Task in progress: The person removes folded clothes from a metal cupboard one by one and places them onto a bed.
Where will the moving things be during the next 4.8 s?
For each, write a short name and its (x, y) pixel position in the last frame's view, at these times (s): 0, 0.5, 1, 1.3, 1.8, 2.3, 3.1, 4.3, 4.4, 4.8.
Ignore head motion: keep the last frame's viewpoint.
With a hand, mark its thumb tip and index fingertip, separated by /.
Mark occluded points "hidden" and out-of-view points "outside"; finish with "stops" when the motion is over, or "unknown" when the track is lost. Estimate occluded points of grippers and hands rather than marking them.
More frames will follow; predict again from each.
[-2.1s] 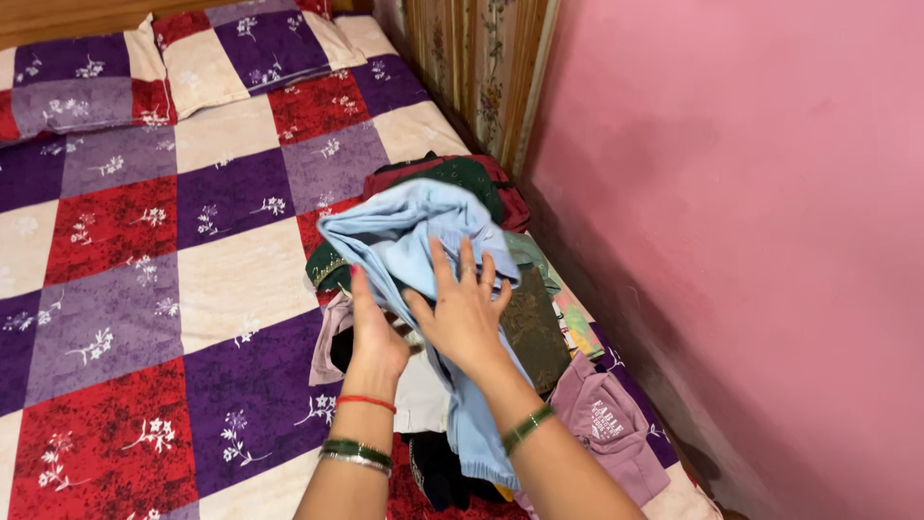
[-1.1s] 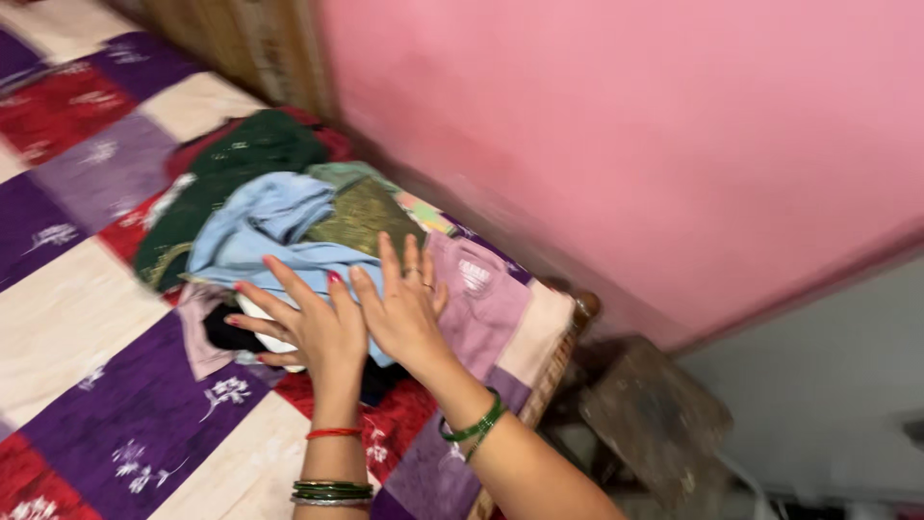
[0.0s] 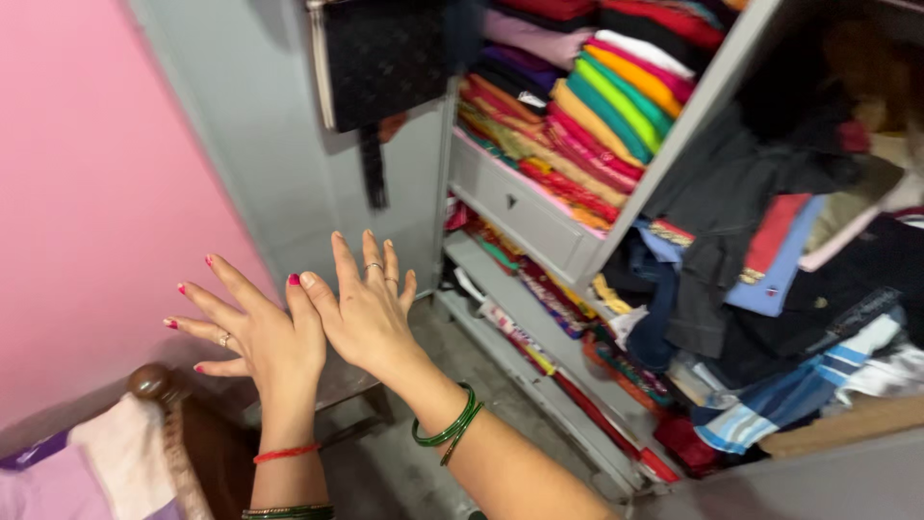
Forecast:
dark grey garment: (729, 195) (729, 195) (729, 195) (729, 195) (729, 195) (729, 195) (715, 196) (551, 229) (514, 228) (258, 290)
left hand: (298, 279)/(209, 260) (489, 223)/(454, 190) (587, 219)/(567, 181) (656, 239)/(640, 204) (738, 250)/(721, 224) (728, 229)/(712, 206) (725, 183)/(680, 170) (562, 170)/(544, 175) (521, 173)/(506, 178) (202, 235)/(206, 219)
right hand: (305, 281)/(341, 235) (499, 218)/(519, 194) (596, 213)/(624, 201) (665, 237)/(693, 229) (751, 249)/(777, 242) (741, 224)/(762, 224) (709, 227)/(712, 231) (582, 213)/(570, 202) (549, 205)/(525, 201) (250, 255)/(261, 241)

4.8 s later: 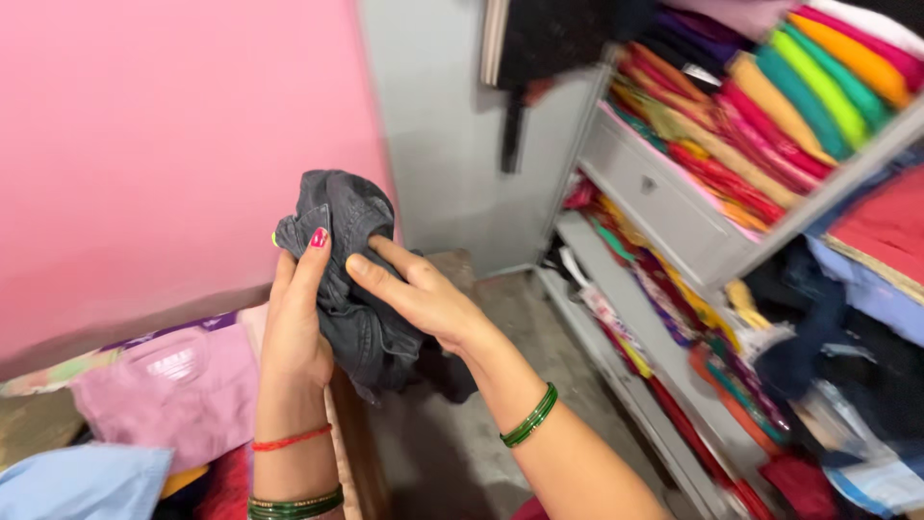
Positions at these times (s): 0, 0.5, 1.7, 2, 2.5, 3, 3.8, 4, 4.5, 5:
dark grey garment: (354, 282) (37, 414) outside (8, 513) (8, 513) hidden hidden hidden hidden hidden
left hand: (318, 234)/(324, 213) outside outside outside (191, 306)/(102, 301) (501, 243)/(428, 205) (895, 243)/(848, 176) outside outside outside
right hand: (356, 260)/(366, 237) outside (65, 469)/(107, 432) (18, 415)/(72, 366) (202, 287)/(251, 245) (509, 231)/(540, 200) (922, 239)/outside outside outside outside

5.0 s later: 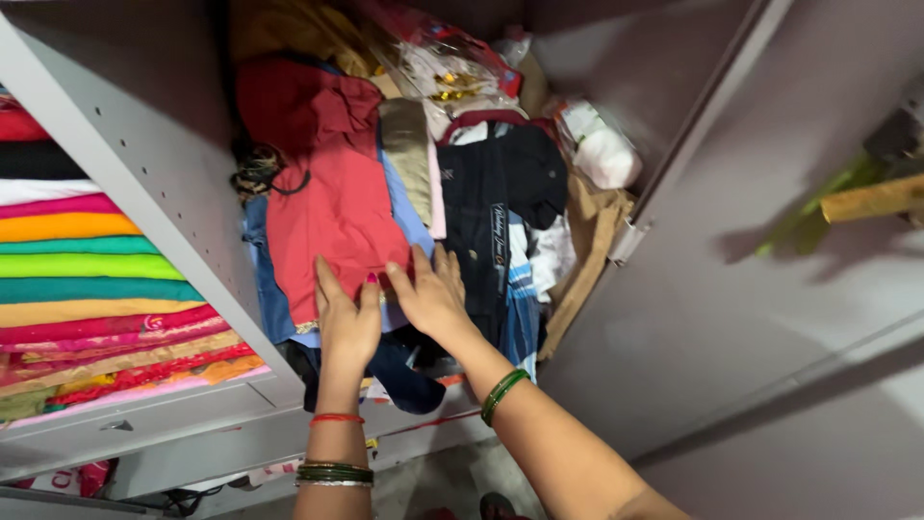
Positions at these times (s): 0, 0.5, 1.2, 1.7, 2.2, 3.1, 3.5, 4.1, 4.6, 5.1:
red garment bundled with blue denim: (332, 195) (332, 195) (309, 212) (319, 223) (304, 216) (352, 337) (335, 413) outside hidden hidden
left hand: (373, 281)/(315, 259) (369, 282)/(308, 258) (393, 343)/(305, 276) (390, 346)/(299, 281) (342, 313)/(259, 284) (319, 359)/(297, 321) (297, 458)/(262, 384) outside unknown
right hand: (390, 268)/(418, 245) (377, 294)/(406, 243) (365, 278)/(364, 269) (382, 260)/(410, 230) (307, 233)/(344, 205) (365, 348)/(368, 308) (349, 401)/(339, 358) outside unknown

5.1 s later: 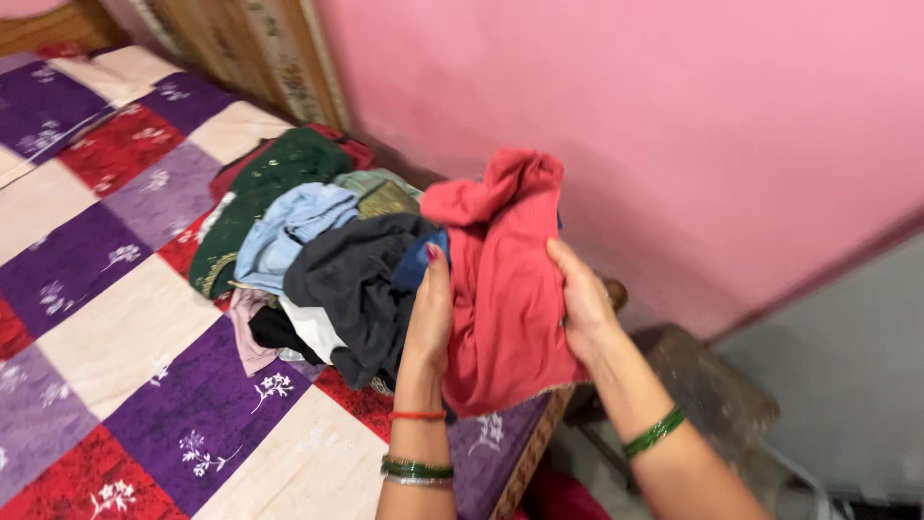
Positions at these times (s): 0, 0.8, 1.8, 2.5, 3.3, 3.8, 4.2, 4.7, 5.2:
red garment bundled with blue denim: (498, 289) (436, 279) (397, 278) stops
left hand: (437, 253)/(445, 245) (453, 323)/(401, 299) (629, 282)/(583, 239) outside outside outside unknown
right hand: (552, 243)/(527, 242) (481, 299)/(486, 314) (646, 277)/(666, 259) outside outside outside unknown

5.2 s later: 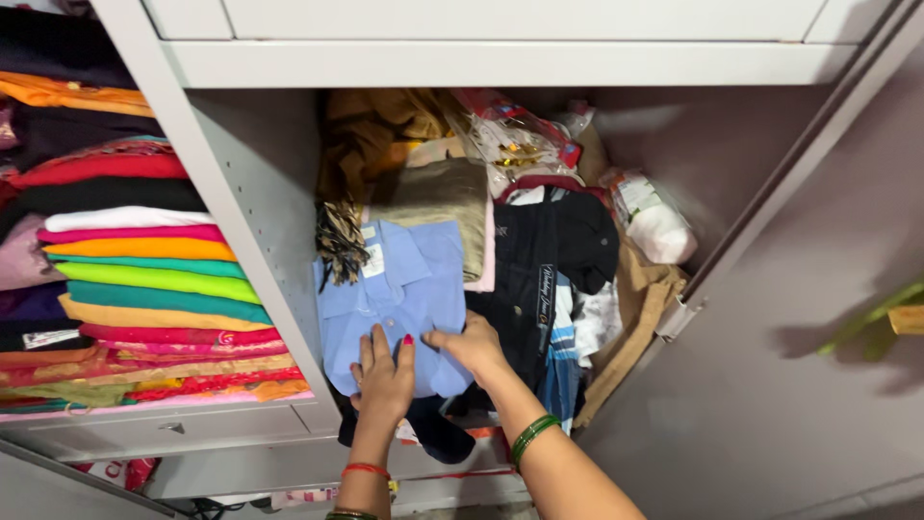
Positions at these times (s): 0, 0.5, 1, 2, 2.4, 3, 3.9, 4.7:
folded blue collared shirt: (397, 300) (393, 307) (411, 422) outside hidden hidden hidden hidden
left hand: (410, 343)/(375, 326) (373, 349)/(339, 352) (353, 403)/(384, 402) unknown
right hand: (428, 337)/(437, 322) (414, 329)/(411, 324) (439, 439)/(420, 393) outside unknown

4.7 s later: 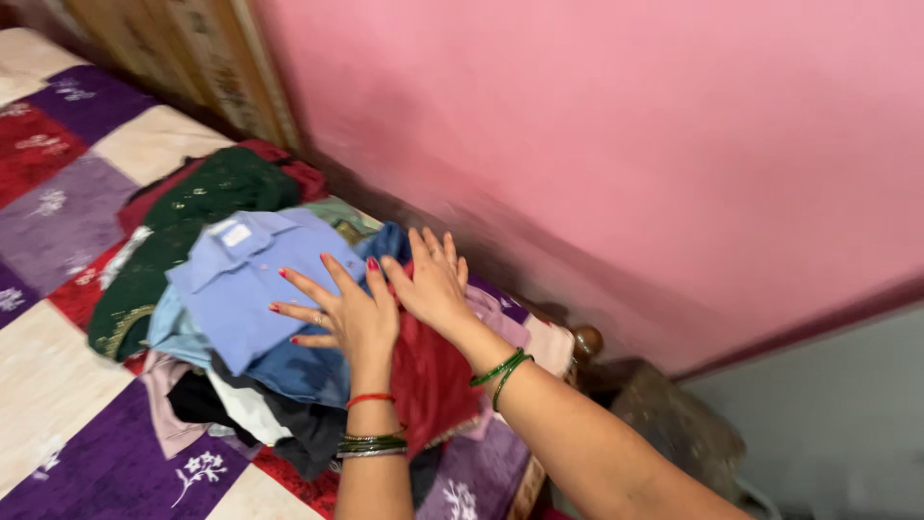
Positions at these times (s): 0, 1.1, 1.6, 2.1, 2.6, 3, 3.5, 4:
left hand: (375, 266)/(323, 256) outside outside outside outside outside outside outside
right hand: (384, 264)/(414, 229) outside outside outside outside unknown

